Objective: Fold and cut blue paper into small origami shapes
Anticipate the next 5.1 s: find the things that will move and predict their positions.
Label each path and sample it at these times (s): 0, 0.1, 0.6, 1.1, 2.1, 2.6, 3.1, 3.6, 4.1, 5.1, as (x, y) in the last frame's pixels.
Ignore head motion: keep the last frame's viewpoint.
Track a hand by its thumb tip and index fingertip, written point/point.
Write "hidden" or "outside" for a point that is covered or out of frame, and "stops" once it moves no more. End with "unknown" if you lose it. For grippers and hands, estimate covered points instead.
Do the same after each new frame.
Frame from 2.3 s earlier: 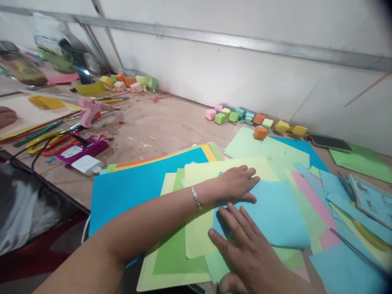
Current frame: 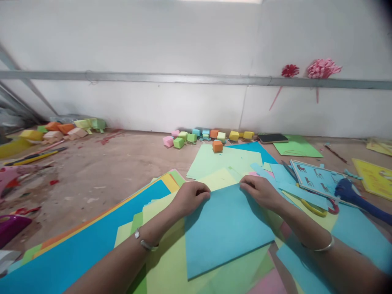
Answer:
light blue folded paper: (227, 227) (226, 227) (225, 221) (223, 226) (222, 228) (223, 226) (226, 224) (226, 224) (224, 223) (225, 217)
left hand: (208, 194)/(209, 198) (207, 193)/(210, 197) (202, 191)/(208, 195) (222, 198)/(230, 200) (235, 233)/(243, 204) (237, 230)/(243, 203) (237, 232)/(243, 203) (237, 231)/(243, 203) (236, 231)/(243, 203) (202, 170)/(207, 167)
right hand: (242, 184)/(242, 190) (242, 183)/(243, 190) (241, 182)/(240, 187) (242, 185)/(240, 193) (256, 215)/(252, 224) (244, 247)/(247, 244) outside/(234, 247) outside/(207, 264) outside/(189, 263) (240, 252)/(233, 257)

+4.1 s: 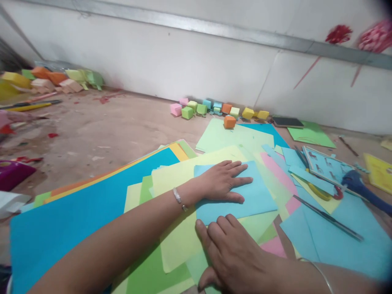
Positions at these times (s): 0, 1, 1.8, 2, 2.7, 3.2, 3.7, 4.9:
light blue folded paper: (234, 194) (236, 189) (242, 180) (239, 173) (249, 173) (246, 181) stops
left hand: (244, 203)/(252, 179) (217, 141)/(221, 140) (203, 173)/(201, 177) (208, 171)/(200, 175) (202, 182)/(212, 178) (212, 195)/(213, 198) (213, 193)/(216, 197) (208, 197)/(214, 198)
right hand: (190, 279)/(199, 223) (250, 220)/(241, 223) (261, 200)/(251, 200) (258, 204)/(243, 195) (263, 193)/(255, 197) (262, 183)/(268, 192) (259, 183)/(266, 192) (255, 180)/(266, 191)

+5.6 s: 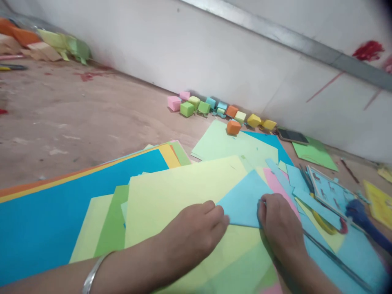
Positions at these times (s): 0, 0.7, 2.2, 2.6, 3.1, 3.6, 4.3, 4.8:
light blue folded paper: (247, 203) (242, 202) (252, 201) (254, 203) (257, 209) (247, 213) (245, 193) (245, 191)
left hand: (214, 223)/(217, 228) (251, 276)/(233, 231) (231, 232)/(236, 224) (228, 229)/(234, 226) (227, 197)/(244, 190) (225, 200)/(231, 207) (226, 197)/(226, 199) (226, 194)/(224, 180)
right hand: (263, 202)/(261, 206) (262, 201)/(259, 207) (273, 217)/(280, 194) (303, 225)/(295, 203) (289, 234)/(279, 244) unknown

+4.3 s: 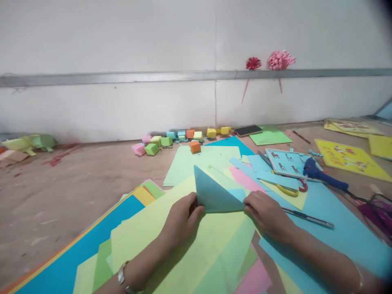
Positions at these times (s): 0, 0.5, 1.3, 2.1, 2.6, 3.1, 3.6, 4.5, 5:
light blue folded paper: (214, 196) (216, 194) (216, 194) (215, 190) (206, 193) stops
slim metal craft knife: (306, 217) (306, 217) (306, 217) (306, 217) (289, 211) (259, 197) (257, 202) (253, 206) (248, 211)
left hand: (199, 207)/(200, 208) (201, 204)/(197, 193) (221, 217)/(221, 215) (237, 205)/(244, 193) (224, 203)/(229, 191) (224, 205)/(228, 193) (225, 205)/(227, 199) (224, 203)/(231, 193) (225, 204)/(231, 193)
right hand: (247, 204)/(246, 208) (246, 204)/(249, 210) (244, 214)/(238, 213) (248, 211)/(248, 216) (312, 217)/(300, 220) (274, 192)/(270, 199) (269, 196)/(264, 204) (261, 203)/(252, 208) (255, 212)/(254, 219)

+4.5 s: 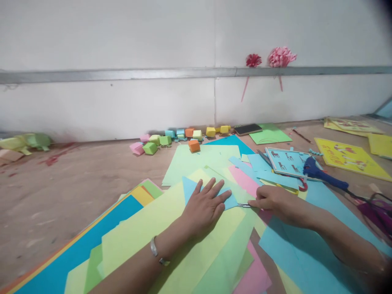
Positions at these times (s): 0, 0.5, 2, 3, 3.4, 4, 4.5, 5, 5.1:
light blue folded paper: (205, 194) (204, 194) (204, 200) stops
slim metal craft knife: (252, 206) (247, 211) (231, 215) (207, 224) (197, 226) (193, 227) (194, 238) (269, 209) (285, 203)
left hand: (223, 203)/(231, 192) (224, 204)/(231, 193) (209, 210)/(220, 199) (209, 209)/(219, 201) (209, 210)/(219, 200) (209, 210)/(219, 199) (209, 210)/(219, 200) (184, 178)/(188, 167) (182, 178)/(186, 167)
right hand: (261, 202)/(252, 208) (254, 212)/(254, 219) (242, 217)/(242, 220) (231, 221)/(216, 220) (222, 223)/(211, 225) (214, 221)/(207, 224) (216, 228)/(209, 230) unknown

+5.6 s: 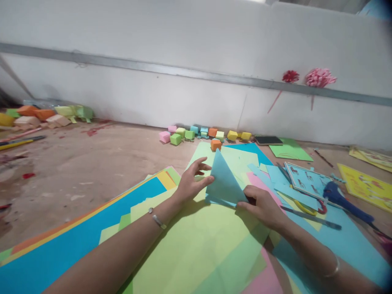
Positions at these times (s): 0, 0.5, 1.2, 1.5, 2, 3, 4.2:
light blue folded paper: (224, 184) (195, 160) (197, 161) (222, 177) (236, 190) (234, 192) hidden
light blue paper strip: hidden (222, 195) (262, 177) (268, 175) hidden hidden hidden
dark turquoise paper sheet: (103, 214) (103, 214) (103, 214) (103, 214) (103, 214) (115, 212) (212, 152)
left hand: (214, 176)/(209, 164) (191, 160)/(187, 161) (193, 162)/(189, 162) (212, 175)/(207, 178) (157, 182)/(154, 175) (135, 191)/(130, 187) (154, 121)/(147, 128)
right hand: (239, 201)/(253, 205) (238, 209)/(235, 194) (268, 177)/(271, 181) (267, 174)/(264, 164) (245, 192)/(242, 186) (243, 193)/(240, 188) (252, 188)/(270, 165)

